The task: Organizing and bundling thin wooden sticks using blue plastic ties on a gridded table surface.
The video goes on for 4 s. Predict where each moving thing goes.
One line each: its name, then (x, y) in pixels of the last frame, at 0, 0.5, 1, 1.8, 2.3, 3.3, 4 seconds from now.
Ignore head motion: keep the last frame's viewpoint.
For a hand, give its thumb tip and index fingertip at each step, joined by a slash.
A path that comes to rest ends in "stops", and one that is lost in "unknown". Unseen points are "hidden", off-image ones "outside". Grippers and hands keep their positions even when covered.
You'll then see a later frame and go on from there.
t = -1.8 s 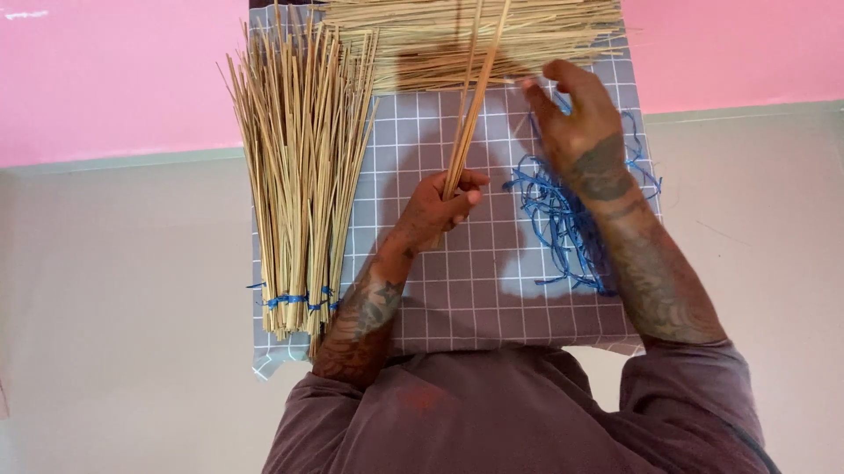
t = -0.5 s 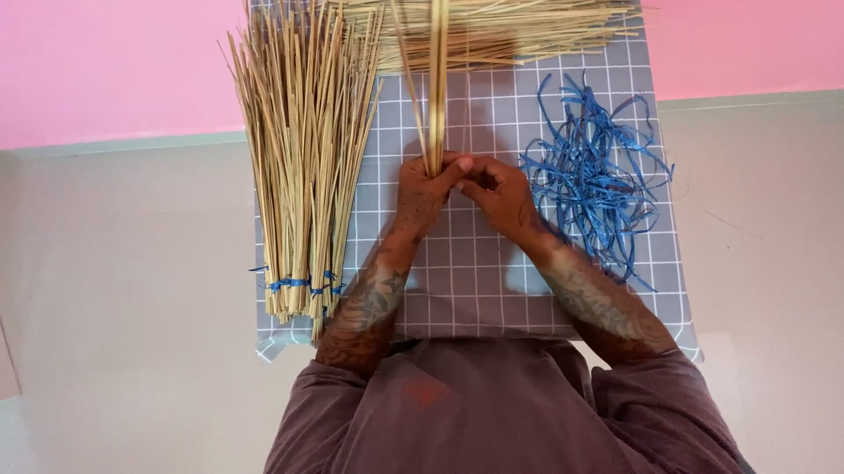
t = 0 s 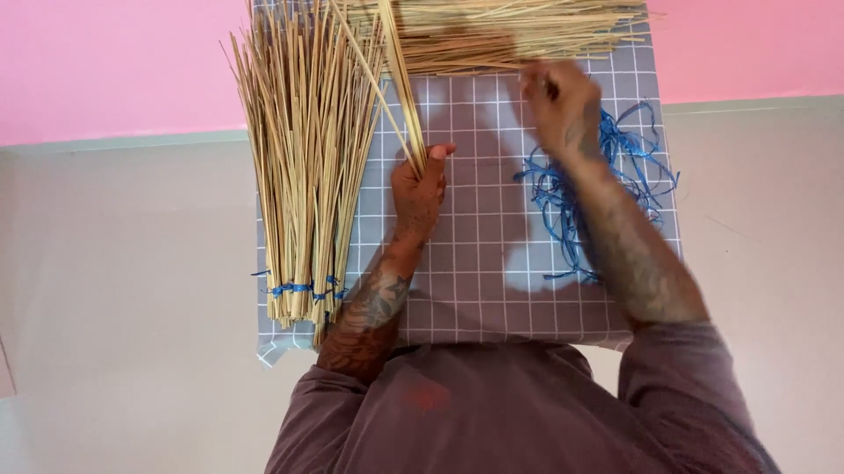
small bunch of thin wooden sticks: (402, 86) (417, 68) (468, 95) (454, 101) (463, 103) (466, 114) (487, 96)
left hand: (438, 152)/(454, 152) (431, 150)/(445, 148) (457, 158)/(473, 158) (452, 153)/(469, 152) (455, 157)/(474, 151) (460, 158)/(477, 158) (470, 165)/(484, 161)
right hand: (528, 77)/(521, 79) (476, 37)/(478, 47) (471, 136)/(469, 133) (491, 131)/(494, 129) (489, 136)/(488, 131) (484, 141)/(486, 115) (517, 134)/(490, 131)

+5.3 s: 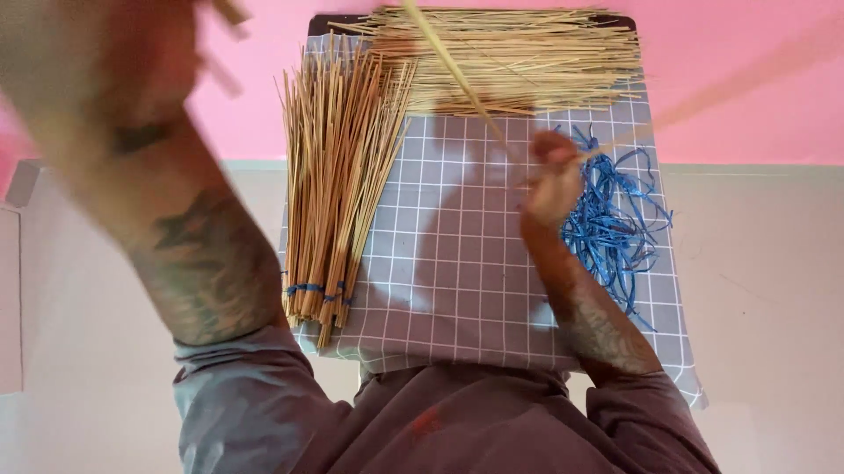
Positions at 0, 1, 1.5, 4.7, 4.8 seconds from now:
small bunch of thin wooden sticks: (468, 90) (448, 135) (480, 138) (461, 166) (467, 161)
right hand: (560, 161)/(536, 145) (451, 214)/(443, 193) (493, 188)/(469, 200) (756, 32)/(754, 76) (629, 89)/(601, 120)

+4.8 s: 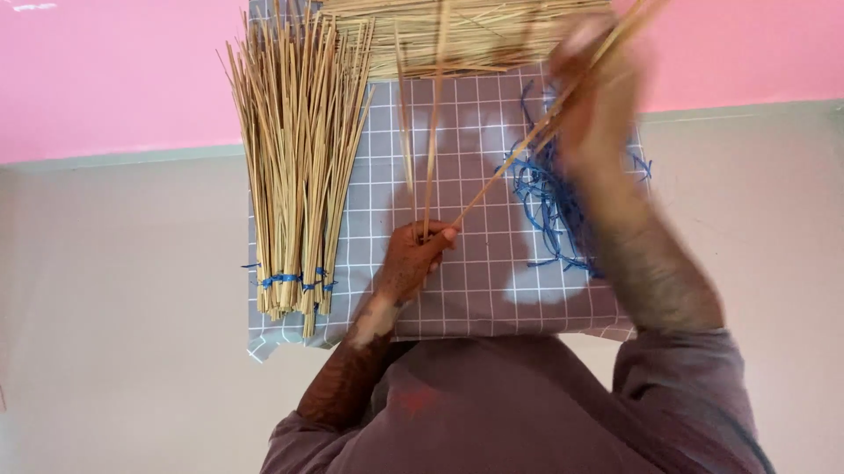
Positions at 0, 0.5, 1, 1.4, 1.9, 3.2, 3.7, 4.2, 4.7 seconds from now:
small bunch of thin wooden sticks: (437, 125) (519, 109) (533, 102) (497, 106) (557, 97) (557, 83) (500, 104) (450, 113) (451, 118)
single thin wooden stick: hidden hidden (417, 117) (405, 114) (478, 122) (361, 109) (405, 106) (395, 88) (363, 90)
left hand: (452, 232)/(458, 233) (431, 190)/(450, 193) (432, 182)/(460, 183) (413, 172)/(438, 176) (454, 209)/(470, 201) (372, 171)/(386, 159) (421, 159)/(436, 150) (403, 99)/(404, 102) (335, 16)/(338, 13)
right hand: (604, 28)/(575, 66) (483, 146)/(471, 153) (493, 146)/(481, 144) (445, 177)/(446, 184) (503, 104)/(502, 102) (517, 125)/(503, 130) (468, 156)/(450, 173) (429, 194)/(425, 207) (435, 199)/(421, 217)

